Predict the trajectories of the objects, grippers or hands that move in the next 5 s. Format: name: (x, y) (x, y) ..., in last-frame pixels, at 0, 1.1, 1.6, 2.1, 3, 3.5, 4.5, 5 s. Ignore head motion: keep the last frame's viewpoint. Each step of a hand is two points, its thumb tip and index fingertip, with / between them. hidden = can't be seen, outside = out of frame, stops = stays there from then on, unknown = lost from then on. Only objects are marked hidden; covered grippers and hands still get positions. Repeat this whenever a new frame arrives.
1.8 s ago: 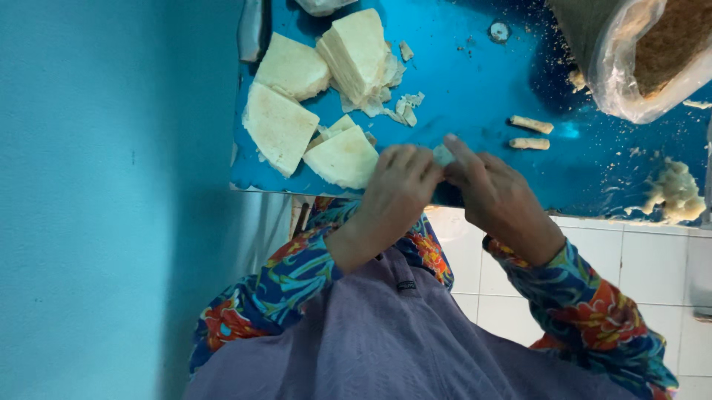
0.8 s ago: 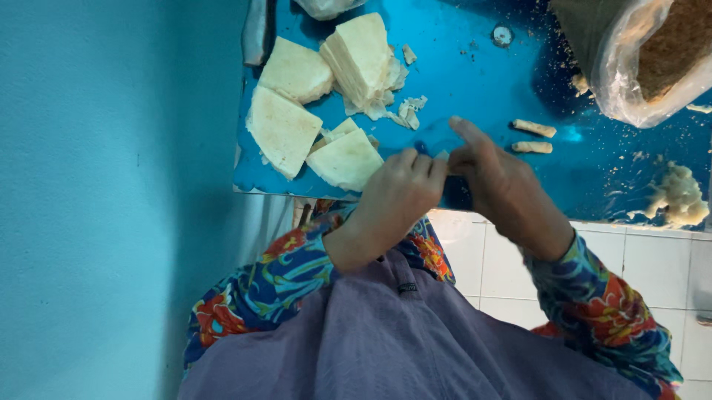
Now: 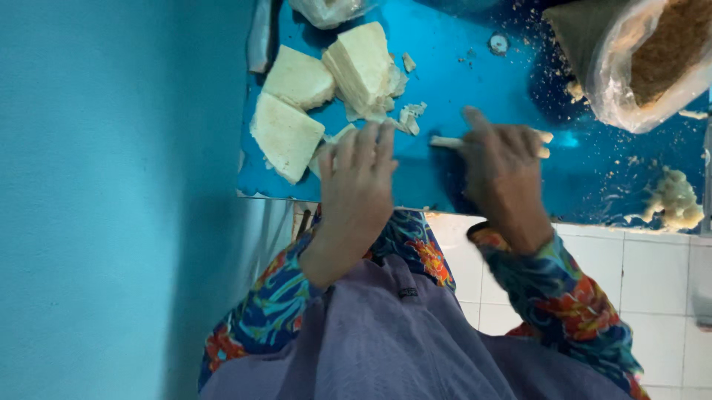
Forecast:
small spring roll: (449, 142) hidden (506, 135) stops
thin spring roll wrapper: hidden (498, 131) (437, 165) (440, 162) (443, 162) (445, 163) (455, 173) (455, 177)
thin spring roll wrapper: hidden hidden hidden hidden (459, 176) (456, 173) (489, 80) (399, 120)
left hand: (392, 166)/(387, 123) (382, 179)/(386, 165) (418, 203)/(438, 179) (412, 186)/(432, 163) (434, 183)/(441, 172) (431, 183)/(439, 177) (450, 198)/(455, 191) (442, 209)/(442, 191)
right hand: (469, 146)/(469, 120) (509, 141)/(525, 128) (459, 171)/(471, 138) (462, 167)/(478, 133) (469, 166)/(475, 137) (468, 164)/(476, 137) (522, 69)/(546, 41) (529, 160)/(526, 122)

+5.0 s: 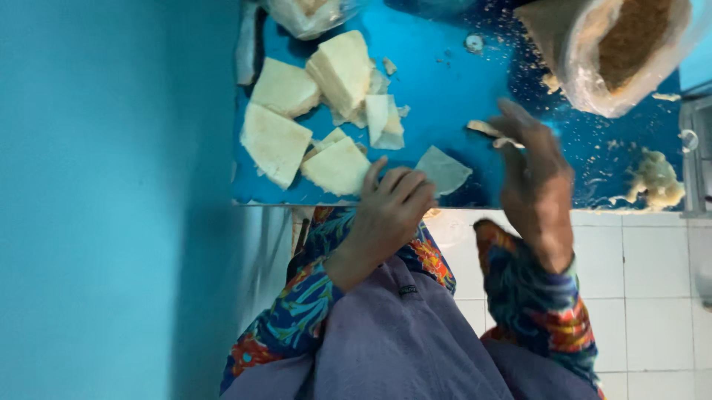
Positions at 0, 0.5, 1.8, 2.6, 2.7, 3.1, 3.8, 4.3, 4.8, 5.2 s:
left hand: (433, 204)/(431, 187) (424, 210)/(425, 195) (419, 206)/(426, 192) (420, 206)/(427, 192) (419, 206)/(427, 193) (415, 204)/(422, 194) (414, 191)/(405, 182) (411, 194)/(419, 182) (409, 189)/(418, 184) (411, 190)/(422, 181)
right hand: (511, 151)/(504, 114) (613, 255)/(604, 211) (480, 162)/(450, 143) (466, 181)/(435, 153) (467, 181)/(438, 153) (521, 197)/(480, 186) (597, 53)/outside (626, 45)/(630, 26) (434, 183)/(428, 162) (468, 180)/(467, 142)

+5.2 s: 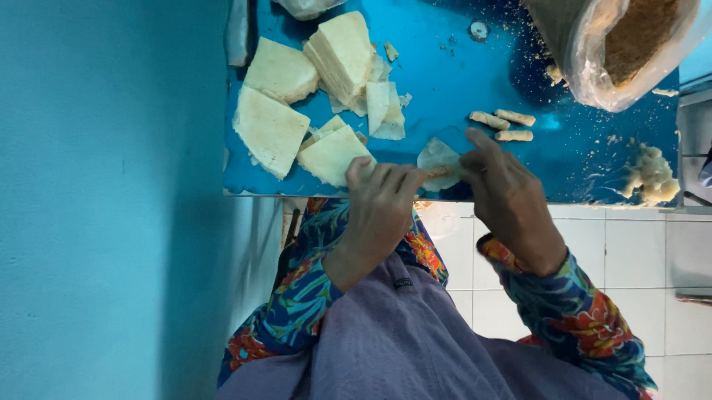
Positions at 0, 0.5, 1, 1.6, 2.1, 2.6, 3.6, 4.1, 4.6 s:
thin spring roll wrapper: (439, 167) (443, 165) (439, 163) (435, 155) (434, 157) (434, 151) (433, 148) (478, 130) hidden
left hand: (410, 183)/(422, 174) (412, 198)/(428, 177) (424, 190)/(434, 175) (424, 178)/(431, 166) (428, 158)/(427, 159) (419, 168)/(423, 159) (435, 177)/(428, 139) (416, 139)/(421, 102) (487, 123)/(488, 117)
right hand: (469, 174)/(470, 135) (473, 174)/(471, 122) (461, 175)/(459, 134) (452, 165)/(436, 112) (440, 168)/(433, 99) (444, 160)/(441, 118) (462, 178)/(447, 127) (468, 139)/(494, 87) (521, 137)/(532, 83)

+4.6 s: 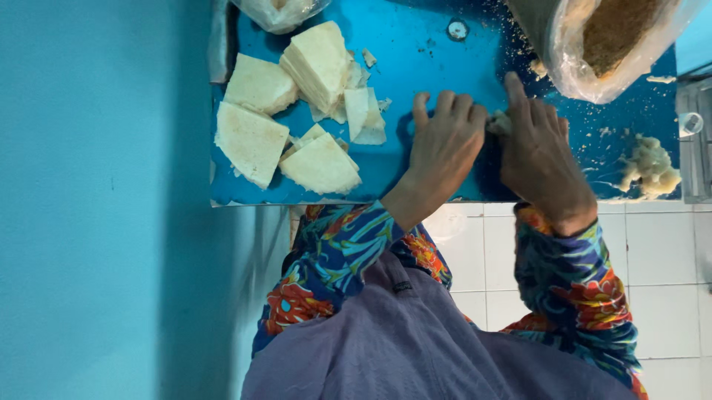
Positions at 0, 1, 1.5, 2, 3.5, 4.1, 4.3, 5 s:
thin spring roll wrapper: (365, 116) (365, 116) (365, 116) (367, 112) (547, 95) (433, 162) (440, 166) (438, 166)
left hand: (477, 121)/(476, 115) (446, 244)/(458, 230) (322, 190)/(321, 180) (347, 124)/(350, 103) (387, 163)/(387, 145) (420, 151)/(428, 145) (405, 160)/(405, 144) (408, 190)/(425, 179)
right hand: (512, 133)/(516, 77) (455, 232)/(464, 206) (374, 108)/(381, 67) (384, 89)/(380, 38) (525, 116)/(543, 85) (449, 170)/(456, 102) (456, 163)/(466, 102) (625, 241)/(617, 197)

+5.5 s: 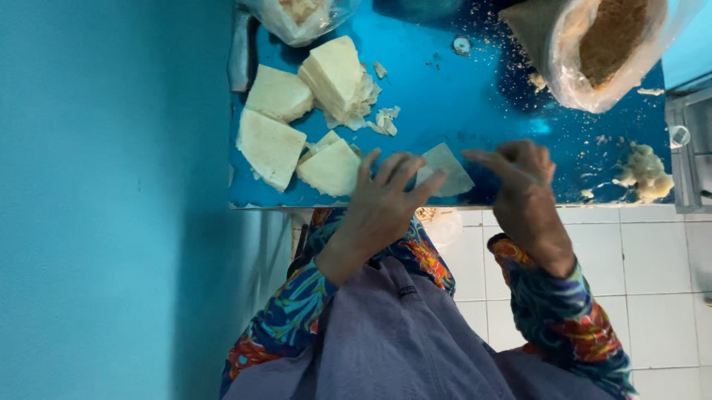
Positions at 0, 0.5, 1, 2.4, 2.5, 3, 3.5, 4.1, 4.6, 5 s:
left hand: (417, 195)/(429, 179) (419, 184)/(418, 185) (425, 196)/(423, 194) (410, 195)/(421, 184) (412, 196)/(424, 183) (422, 204)/(432, 184) (427, 196)/(432, 190) (428, 187)/(431, 185) (423, 173)/(426, 178) (420, 181)/(420, 180)
right hand: (499, 179)/(470, 157) (484, 190)/(452, 157) (615, 54)/(613, 41) (471, 184)/(477, 142) (472, 181)/(478, 139) (473, 184)/(467, 140) (455, 184)/(460, 144) (452, 175)/(448, 122) (445, 174)/(441, 111) (448, 177)/(444, 139)

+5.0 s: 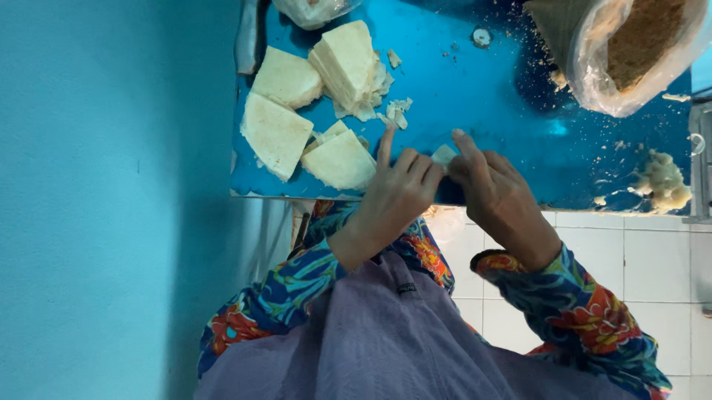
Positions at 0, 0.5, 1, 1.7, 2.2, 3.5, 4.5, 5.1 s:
thin spring roll wrapper: (445, 162) (447, 169) (448, 174) (446, 173) (446, 171) (482, 221) hidden hidden
thin spring roll wrapper: (339, 161) (339, 161) (339, 161) (339, 161) (339, 161) (339, 161) (359, 148) (363, 136)
left hand: (428, 177)/(428, 176) (431, 179)/(432, 177) (435, 185)/(438, 186) (431, 180)/(438, 179) (427, 179)/(424, 183) (357, 162)/(342, 126) (349, 116)/(342, 90) (353, 137)/(343, 103)
right hand: (458, 175)/(457, 136) (463, 179)/(458, 133) (466, 189)/(463, 153) (462, 183)/(455, 132) (467, 185)/(457, 152) (495, 231)/(512, 187) (378, 179)/(382, 135) (394, 135)/(403, 96)

